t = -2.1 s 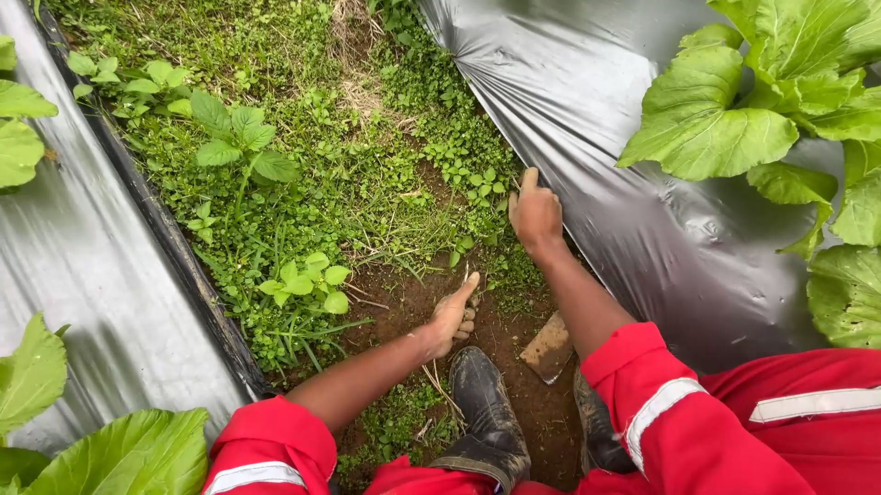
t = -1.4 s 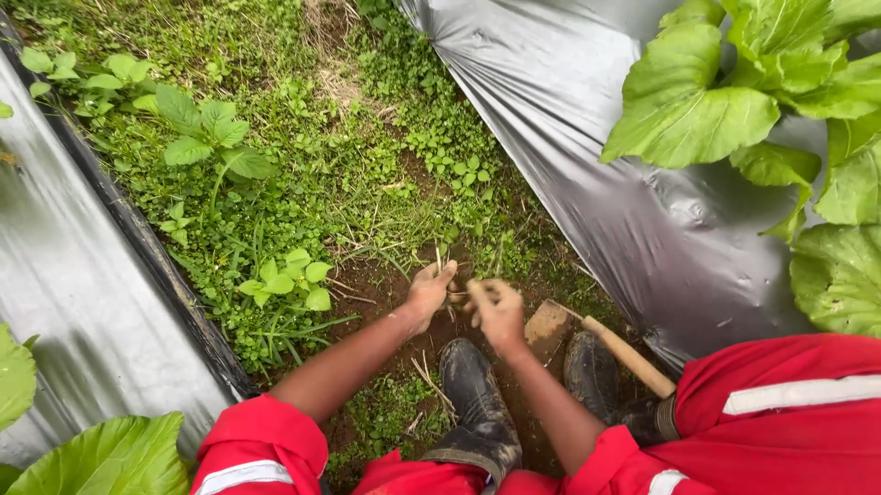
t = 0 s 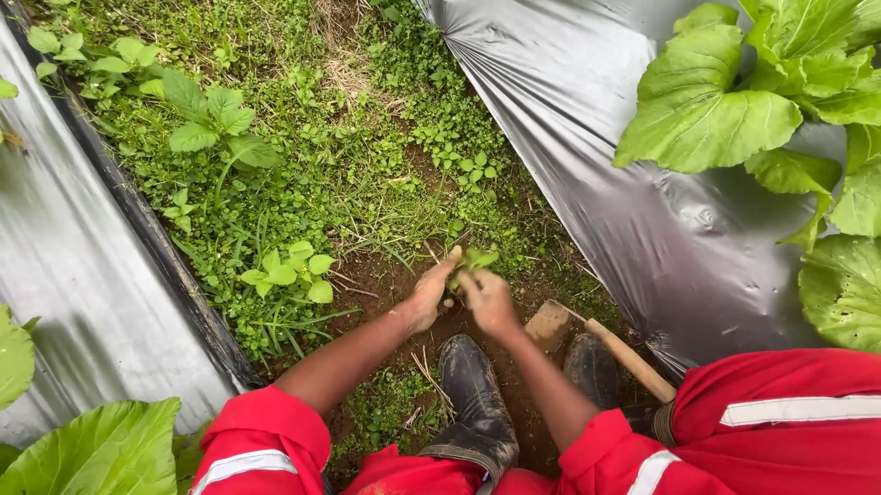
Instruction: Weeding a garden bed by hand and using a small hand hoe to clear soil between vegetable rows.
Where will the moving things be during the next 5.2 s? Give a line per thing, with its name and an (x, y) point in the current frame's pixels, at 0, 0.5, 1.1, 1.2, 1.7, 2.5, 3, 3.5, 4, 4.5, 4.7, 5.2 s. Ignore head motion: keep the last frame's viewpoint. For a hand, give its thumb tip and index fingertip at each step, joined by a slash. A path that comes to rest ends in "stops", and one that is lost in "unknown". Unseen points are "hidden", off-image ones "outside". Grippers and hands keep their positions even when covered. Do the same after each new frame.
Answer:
small broad-leaved weed seedling: (476, 260) (453, 280) (458, 311) hidden hidden hidden hidden hidden hidden hidden hidden hidden
left hand: (456, 251)/(470, 276) (444, 251)/(424, 258) (471, 345)/(464, 293) (467, 344)/(463, 296) (438, 298)/(449, 299) (427, 284)/(455, 273) (421, 276)/(451, 262) (419, 273)/(443, 255) (458, 302)/(475, 269) (462, 293)/(473, 255) stops
right hand: (462, 276)/(459, 288) (482, 229)/(489, 207) (477, 223)/(490, 202) (469, 233)/(478, 207) (488, 219)/(490, 207) (459, 217)/(467, 186) (488, 235)/(483, 232) (474, 217)/(473, 214) (479, 210)/(475, 196) (492, 199)/(480, 180) (494, 200)/(490, 199) (498, 205)/(490, 192)

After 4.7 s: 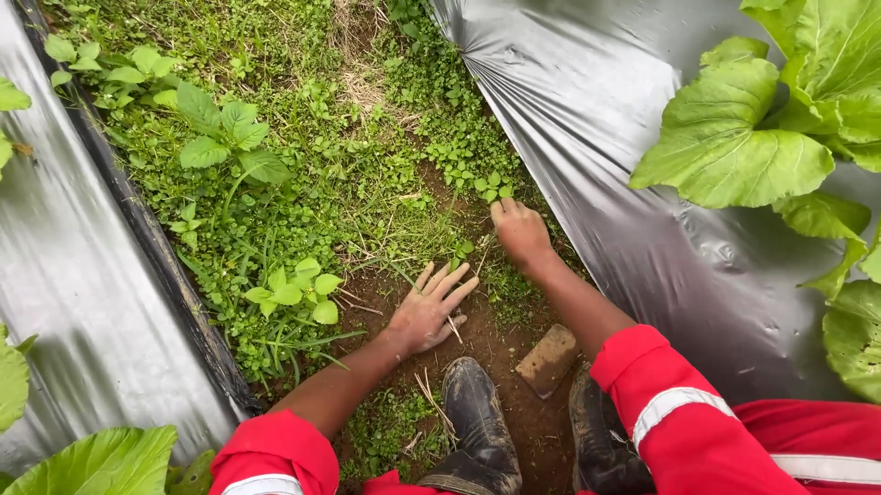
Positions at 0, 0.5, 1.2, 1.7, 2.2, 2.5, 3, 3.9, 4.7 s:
left hand: (466, 317)/(479, 279) (465, 315)/(475, 274) (465, 316)/(468, 270) (464, 318)/(470, 271) (472, 329)/(475, 278) (460, 333)/(481, 292) (450, 323)/(469, 307) (445, 339)/(479, 293) (435, 328)/(464, 318)
right hand: (503, 220)/(499, 219) (506, 226)/(499, 211) (474, 273)/(480, 247) (493, 297)/(500, 302) (486, 299)/(488, 271) (473, 255)/(471, 243) (505, 298)/(527, 310) (468, 313)/(471, 322) (484, 318)/(486, 316)

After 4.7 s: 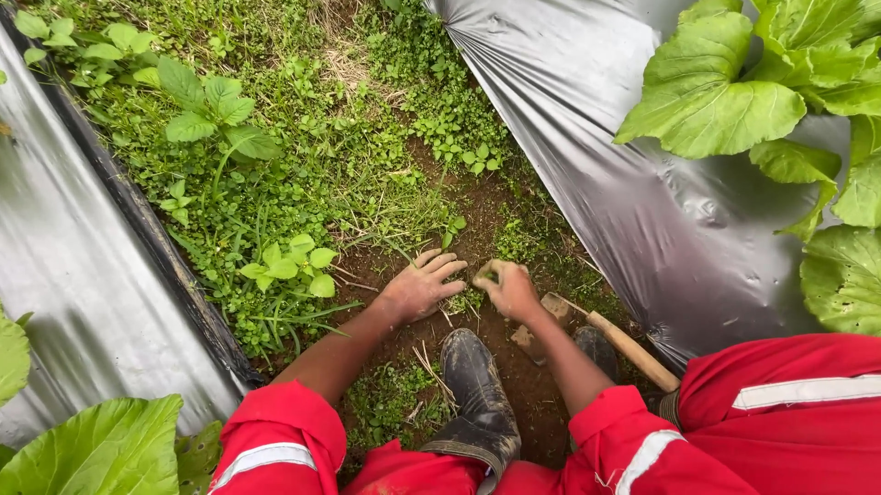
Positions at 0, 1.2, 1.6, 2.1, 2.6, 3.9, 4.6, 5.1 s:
clump of tiny green weeds: (515, 241) (515, 241) (524, 241) (506, 242) (495, 217) (513, 271) (503, 262) (487, 254)
left hand: (431, 301)/(459, 289) (428, 305)/(460, 277) (421, 302)/(454, 286) (423, 297)/(451, 280) (423, 297)/(453, 282) (420, 295)/(449, 285) (436, 297)/(455, 273) (414, 280)/(450, 266)
right hand: (478, 290)/(480, 287) (485, 280)/(504, 253) (523, 262)/(534, 248) (509, 258)/(508, 238) (511, 222)/(505, 211) (509, 280)/(519, 275) (509, 283)/(512, 263) (498, 246)/(502, 238)

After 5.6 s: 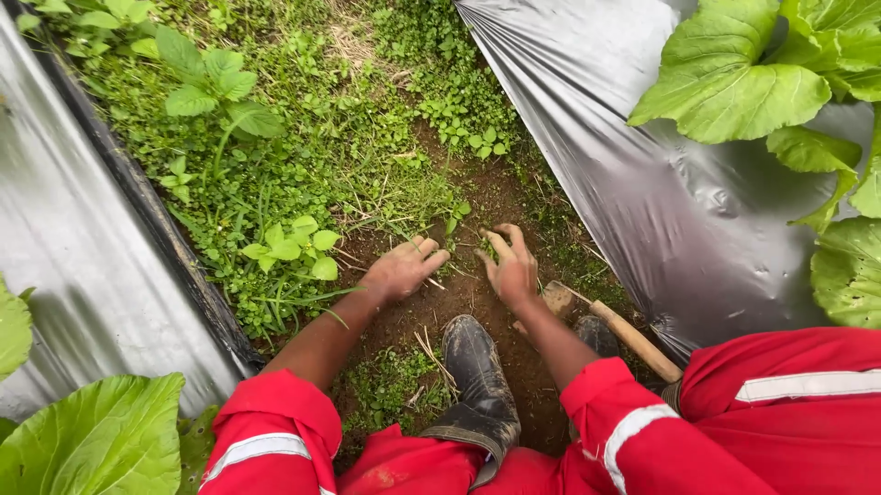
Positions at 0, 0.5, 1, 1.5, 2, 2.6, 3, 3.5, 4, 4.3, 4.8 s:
clump of tiny green weeds: (490, 246) (490, 221) (494, 239) (517, 264) (530, 251) (518, 266) (525, 245) (485, 261) (461, 271) (446, 278) (446, 278)
left hand: (417, 267)/(442, 260) (420, 269)/(447, 259) (418, 268)/(446, 260) (419, 266)/(447, 260) (420, 269)/(448, 265) (429, 269)/(455, 264) (425, 271)/(453, 265) (426, 275)/(460, 245) (452, 299)/(472, 253) (438, 300)/(467, 250) (430, 270)/(447, 265)
right hand: (477, 252)/(481, 233) (487, 224)/(488, 218) (489, 247)/(491, 241) (498, 284)/(513, 258) (510, 254)/(526, 244) (514, 270)/(520, 264) (537, 209)/(535, 230) (465, 265)/(472, 266) (476, 262)/(489, 227) (453, 284)/(452, 264) (470, 228)/(482, 202)

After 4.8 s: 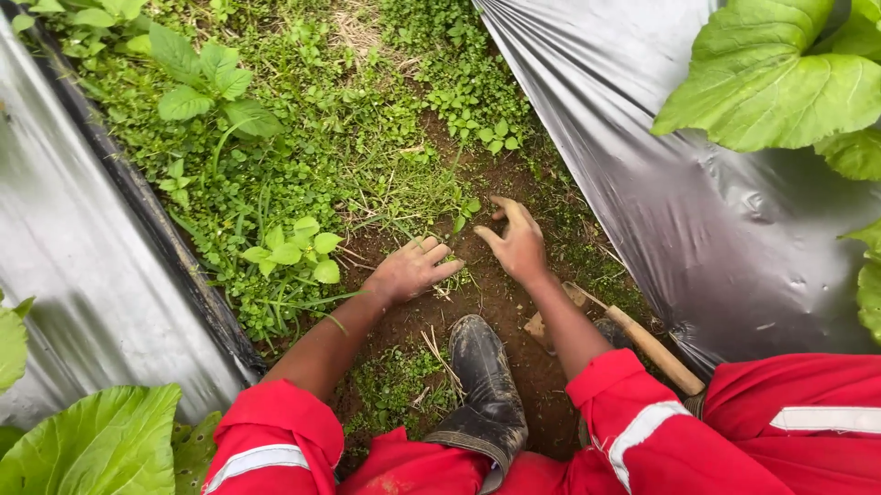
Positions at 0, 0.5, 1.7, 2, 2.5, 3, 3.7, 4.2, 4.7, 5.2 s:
leafy green weed sprig: (467, 212) (457, 221) (453, 215) (467, 208) (453, 213) (442, 182) (449, 199) (457, 182) (432, 171) (454, 258)
left hand: (436, 271)/(453, 267) (420, 281)/(440, 254) (449, 282)/(443, 251) (441, 288)/(441, 260) (438, 284)/(437, 253) (432, 286)/(434, 249) (427, 281)/(431, 244) (425, 280)/(429, 243) (426, 280)/(430, 243) (428, 271)/(433, 225)
right hand: (478, 229)/(492, 202) (465, 224)/(466, 224) (465, 218)/(461, 212) (470, 210)/(469, 211) (467, 222)/(464, 222) (457, 202)/(446, 186) (443, 211)/(437, 201) (449, 190)/(448, 178) (437, 162)/(427, 168) (449, 278)/(447, 245)

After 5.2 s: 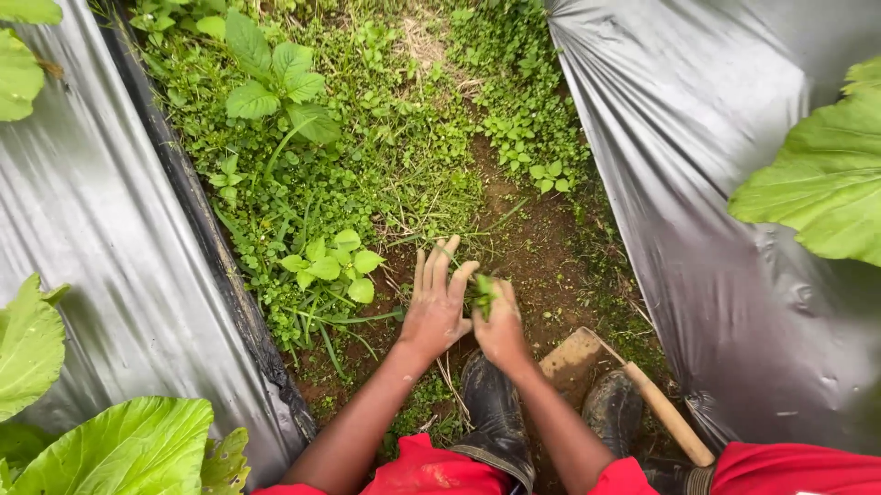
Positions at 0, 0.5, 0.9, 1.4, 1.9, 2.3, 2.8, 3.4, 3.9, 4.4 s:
small hand hoe with wooden handle: (610, 357) (592, 358) (593, 254) (517, 182) (508, 173) (486, 149) (477, 160) (469, 151) (476, 169) (472, 166)
leafy green weed sprig: (485, 293) (491, 310) (491, 310) (491, 310) (491, 310) hidden hidden hidden hidden hidden
left hand: (460, 304)/(476, 263) (476, 308)/(477, 293) (495, 346)/(487, 317) (504, 341)/(502, 314) (450, 315)/(468, 306) (482, 309)/(470, 311) (438, 322)/(457, 266) (433, 321)/(470, 276) stops
right hand: (477, 313)/(479, 279) (597, 364)/(626, 358) (588, 267)/(585, 252) (541, 188)/(517, 211) (535, 174)/(513, 195) (518, 147)/(501, 179) (506, 157)/(492, 191) (496, 149)/(486, 183) (498, 170)/(489, 205) (499, 168)/(485, 199)

